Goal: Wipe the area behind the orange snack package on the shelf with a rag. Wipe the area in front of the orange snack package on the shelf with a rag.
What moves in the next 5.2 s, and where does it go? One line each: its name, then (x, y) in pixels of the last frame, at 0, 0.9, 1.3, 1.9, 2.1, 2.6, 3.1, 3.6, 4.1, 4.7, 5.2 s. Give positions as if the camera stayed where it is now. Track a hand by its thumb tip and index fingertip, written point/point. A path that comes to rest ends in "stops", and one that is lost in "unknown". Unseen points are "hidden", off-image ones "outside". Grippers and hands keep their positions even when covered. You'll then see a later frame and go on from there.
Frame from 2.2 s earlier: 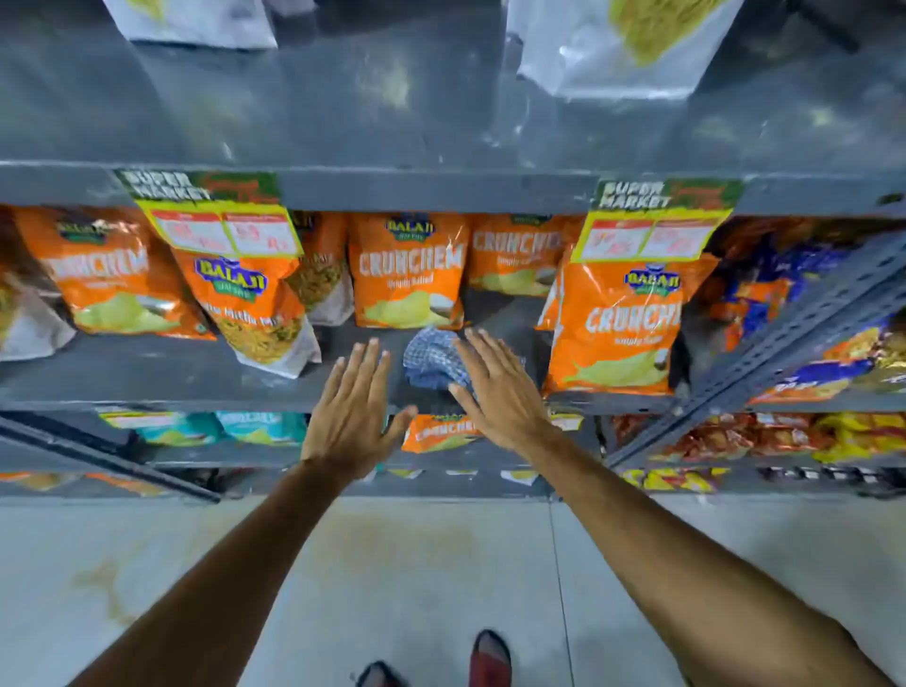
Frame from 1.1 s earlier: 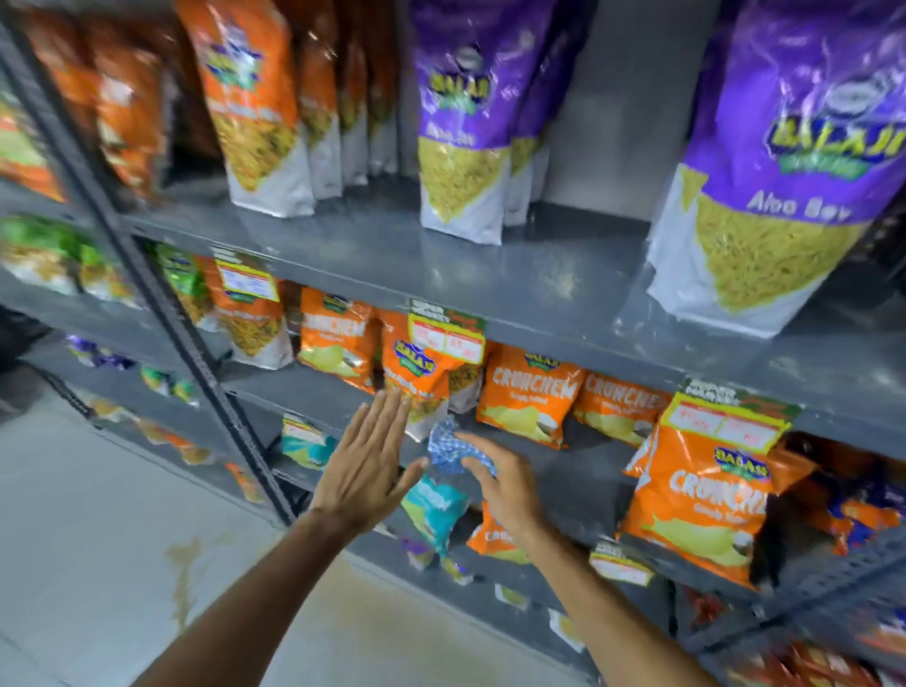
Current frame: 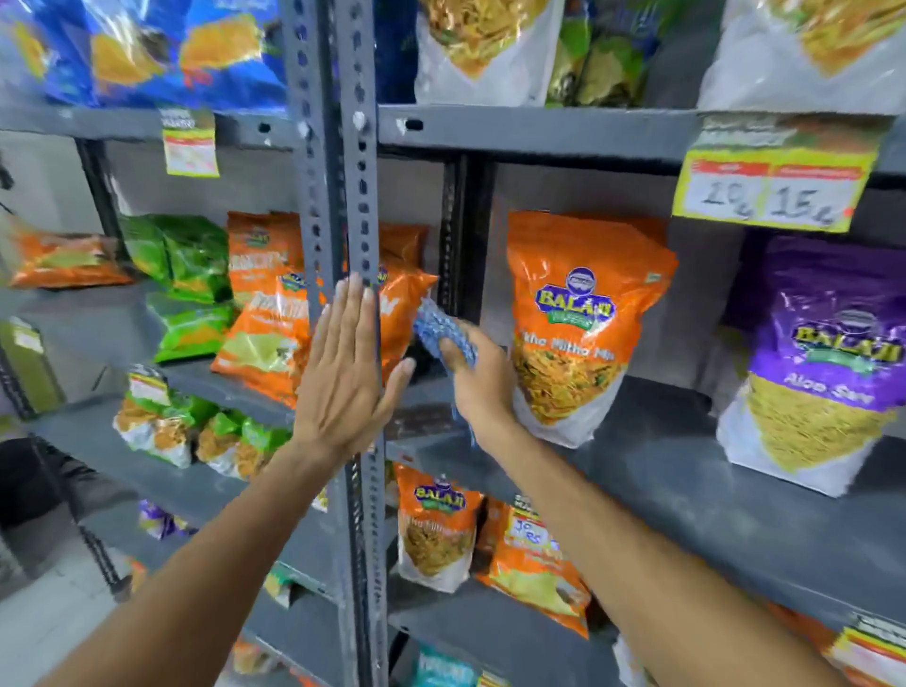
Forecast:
blue checkered rag: (440, 333) (444, 368) (445, 444) (489, 378) (472, 399) (516, 460) (600, 486) (651, 400) (639, 424) (664, 473) (639, 520)
left hand: (404, 354)/(361, 291) (387, 335)/(362, 286) (385, 337)/(360, 286) (385, 334)/(361, 288) (384, 337)/(358, 289) (453, 429)/(450, 378) (502, 454)/(460, 413) stops
right hand: (443, 339)/(449, 324) (442, 367)/(443, 369) (422, 438)/(397, 411) (431, 358)/(435, 361) (416, 386)/(409, 385) (489, 458)/(463, 430) (617, 493)/(580, 455) (646, 372)/(641, 367) (620, 395)/(605, 386) (673, 472)/(639, 440) (648, 513)/(611, 483)

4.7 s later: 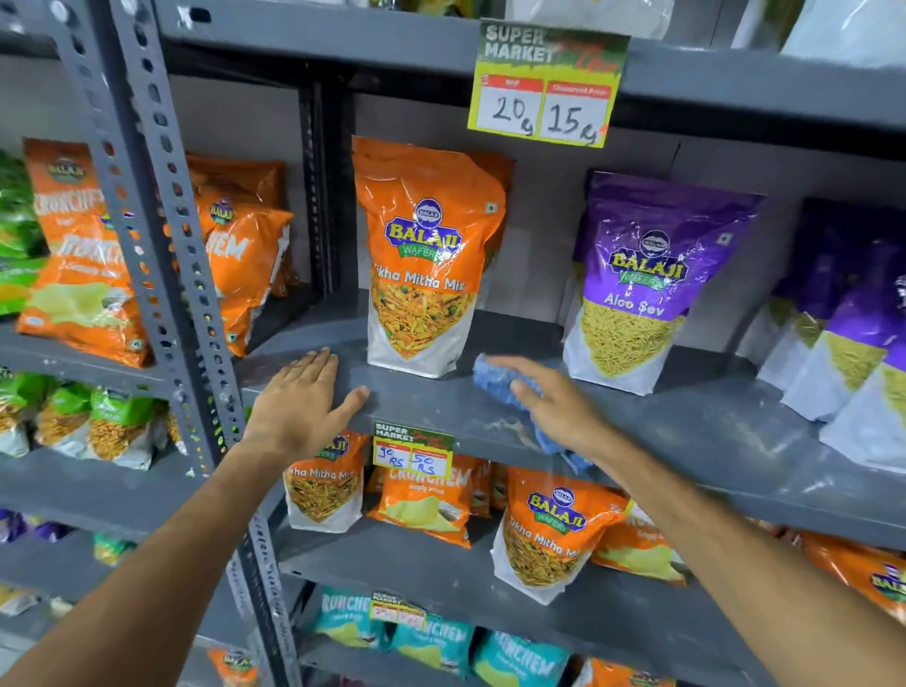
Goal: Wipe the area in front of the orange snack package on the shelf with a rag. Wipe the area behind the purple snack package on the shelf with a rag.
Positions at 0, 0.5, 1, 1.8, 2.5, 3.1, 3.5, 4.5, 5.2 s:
blue checkered rag: (510, 390) (481, 429) (478, 406) (639, 441) (696, 381) (692, 391) (708, 438) (682, 363) (681, 377)
left hand: (363, 387)/(328, 355) (363, 388)/(329, 356) (359, 387)/(327, 353) (583, 459)/(551, 378) (607, 470)/(565, 381) (607, 471)/(562, 387) (619, 473)/(564, 388) (610, 470)/(567, 384) (608, 471)/(566, 385)
right hand: (517, 387)/(489, 363) (490, 422)/(457, 400) (466, 408)/(446, 372) (632, 426)/(623, 398) (685, 358)/(680, 357) (684, 369)/(664, 356) (707, 434)/(675, 409) (679, 361)/(676, 356) (681, 379)/(674, 371)

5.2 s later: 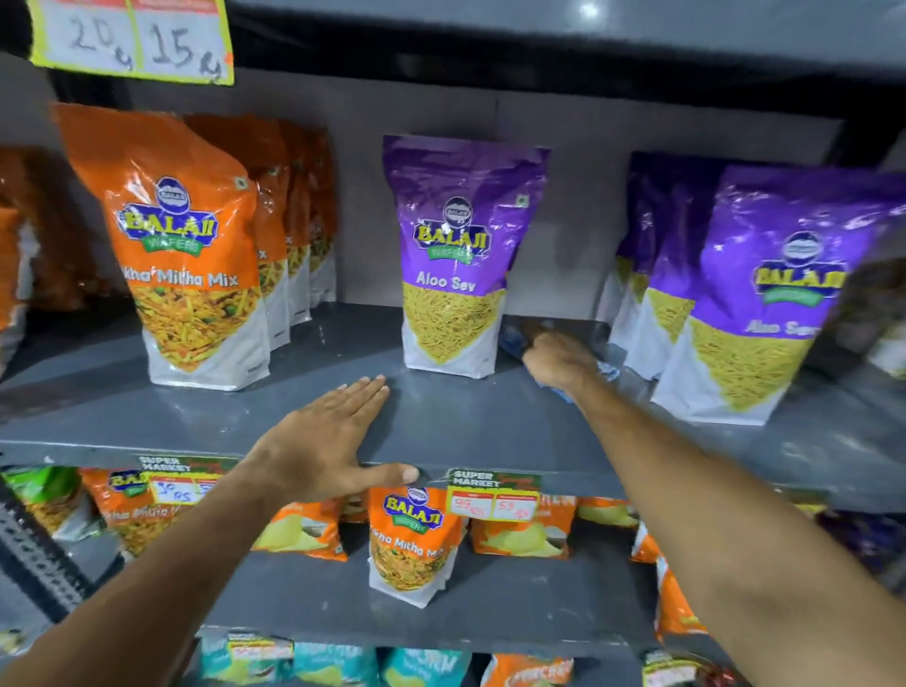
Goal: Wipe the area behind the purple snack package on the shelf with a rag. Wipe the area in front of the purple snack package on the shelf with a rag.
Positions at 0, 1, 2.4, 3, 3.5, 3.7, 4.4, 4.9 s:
blue checkered rag: (531, 350) (674, 466) hidden (819, 422) (874, 498) (867, 487) (868, 496) (852, 478)
purple Aloo Sev snack package: (772, 295) (772, 295) (772, 295) (772, 295) (788, 311) (782, 309) (809, 313) (781, 308)
left hand: (410, 471)/(387, 377) (687, 521)/(603, 403) (722, 495)/(644, 393) stops
right hand: (528, 353)/(528, 344) (665, 460)/(659, 428) (739, 334)/(725, 330) (822, 415)/(797, 397) (868, 467)/(842, 433) (864, 455)/(843, 423) (856, 470)/(825, 441) (787, 426)/(793, 423)

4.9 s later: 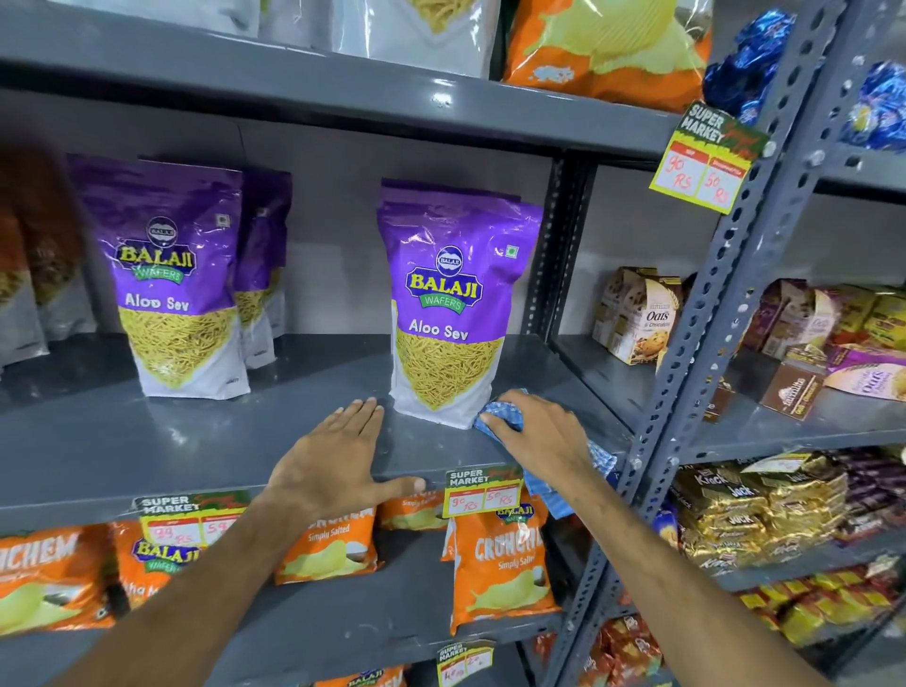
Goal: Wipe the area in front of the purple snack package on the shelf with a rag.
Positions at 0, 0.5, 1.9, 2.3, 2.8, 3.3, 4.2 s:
blue checkered rag: (535, 450) (534, 409) (523, 404) (515, 470) (357, 485) (345, 620) (353, 618)
left hand: (421, 479)/(380, 396) (420, 479)/(380, 395) (423, 479)/(381, 397) (404, 491)/(367, 420) (287, 539)/(251, 476) outside/(264, 613) (332, 661)/(300, 612)
right hand: (486, 413)/(500, 410) (507, 384)/(526, 394) (505, 391)/(508, 390) (485, 441)/(483, 423) (316, 476)/(314, 441) (326, 634)/(294, 602) (350, 649)/(351, 601)

